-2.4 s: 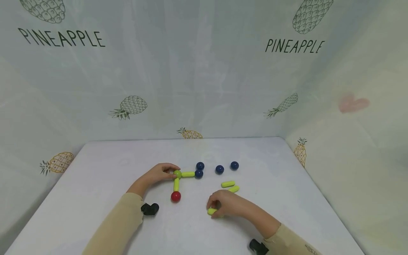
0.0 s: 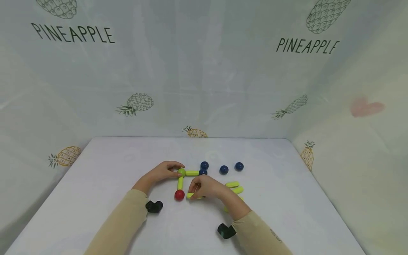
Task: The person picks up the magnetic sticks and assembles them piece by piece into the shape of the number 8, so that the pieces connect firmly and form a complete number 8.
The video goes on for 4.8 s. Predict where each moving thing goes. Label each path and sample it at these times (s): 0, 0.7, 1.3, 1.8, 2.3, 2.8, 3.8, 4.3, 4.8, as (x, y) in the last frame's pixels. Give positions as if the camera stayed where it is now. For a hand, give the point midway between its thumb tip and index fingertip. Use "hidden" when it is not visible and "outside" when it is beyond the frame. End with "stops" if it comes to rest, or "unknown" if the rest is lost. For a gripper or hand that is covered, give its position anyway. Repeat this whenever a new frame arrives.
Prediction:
right hand: (191, 199) (188, 199) (193, 194) (200, 180) (204, 171) (204, 167) (200, 166) (201, 166) (203, 171)

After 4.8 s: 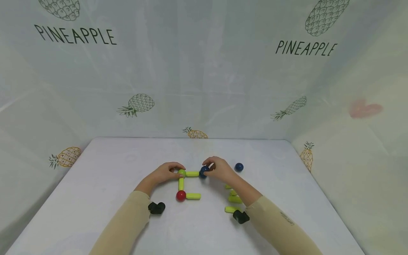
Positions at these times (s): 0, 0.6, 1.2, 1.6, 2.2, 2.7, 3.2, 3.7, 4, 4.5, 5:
blue magnetic ball: (205, 170) (205, 181) (207, 187) (207, 190) (206, 193) stops
right hand: (204, 172) (202, 183) (204, 190) (205, 194) (205, 197) (205, 197) (213, 198) (219, 203) (225, 206) (230, 212) (232, 216)

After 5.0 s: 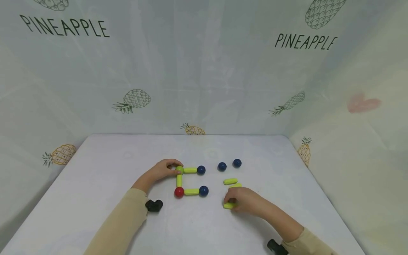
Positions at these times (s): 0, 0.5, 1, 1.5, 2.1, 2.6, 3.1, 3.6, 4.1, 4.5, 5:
yellow-green magnetic stick: (230, 205) (228, 205) (223, 190) (213, 183) (205, 176) (203, 175) (203, 175) (202, 177) stops
right hand: (230, 212) (228, 210) (223, 193) (212, 185) (203, 178) (202, 174) (202, 174) (202, 176) stops

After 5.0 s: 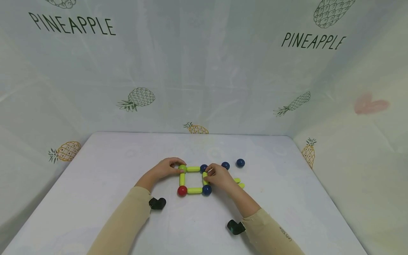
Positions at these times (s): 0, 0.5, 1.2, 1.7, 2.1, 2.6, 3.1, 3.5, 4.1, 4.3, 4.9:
yellow-green magnetic stick: (235, 195) (235, 195) (235, 195) (235, 195) (235, 195) (236, 195) (236, 194) (233, 197) (227, 199) (223, 201) (210, 203)
right hand: (205, 178) (209, 179) (222, 185) (229, 194) (233, 198) (236, 200) (235, 199) (233, 200) (225, 203) (220, 204) (207, 205)

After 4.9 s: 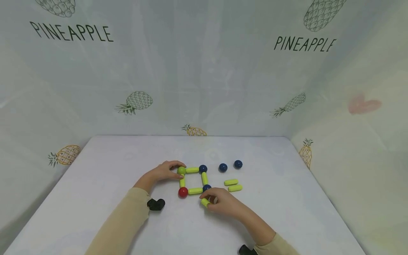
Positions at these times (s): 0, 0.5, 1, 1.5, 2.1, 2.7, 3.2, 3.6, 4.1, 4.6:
yellow-green magnetic stick: (207, 203) (199, 205) (193, 204) (189, 205) (186, 207) stops
right hand: (204, 206) (197, 206) (191, 205) (186, 205) (184, 206) (184, 205) (197, 195) (209, 185) (219, 176) (224, 172)

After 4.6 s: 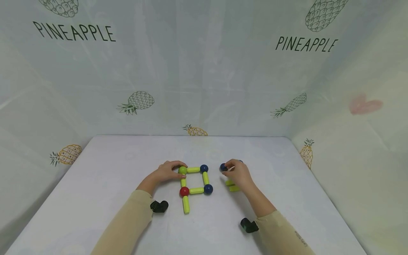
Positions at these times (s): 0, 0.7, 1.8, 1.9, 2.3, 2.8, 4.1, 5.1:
blue magnetic ball: (224, 167) (224, 167) (221, 171) (221, 172) (217, 176) (211, 183) (198, 202) (191, 217)
right hand: (225, 172) (223, 168) (221, 173) (220, 175) (216, 179) (210, 185) (196, 207) (190, 222)

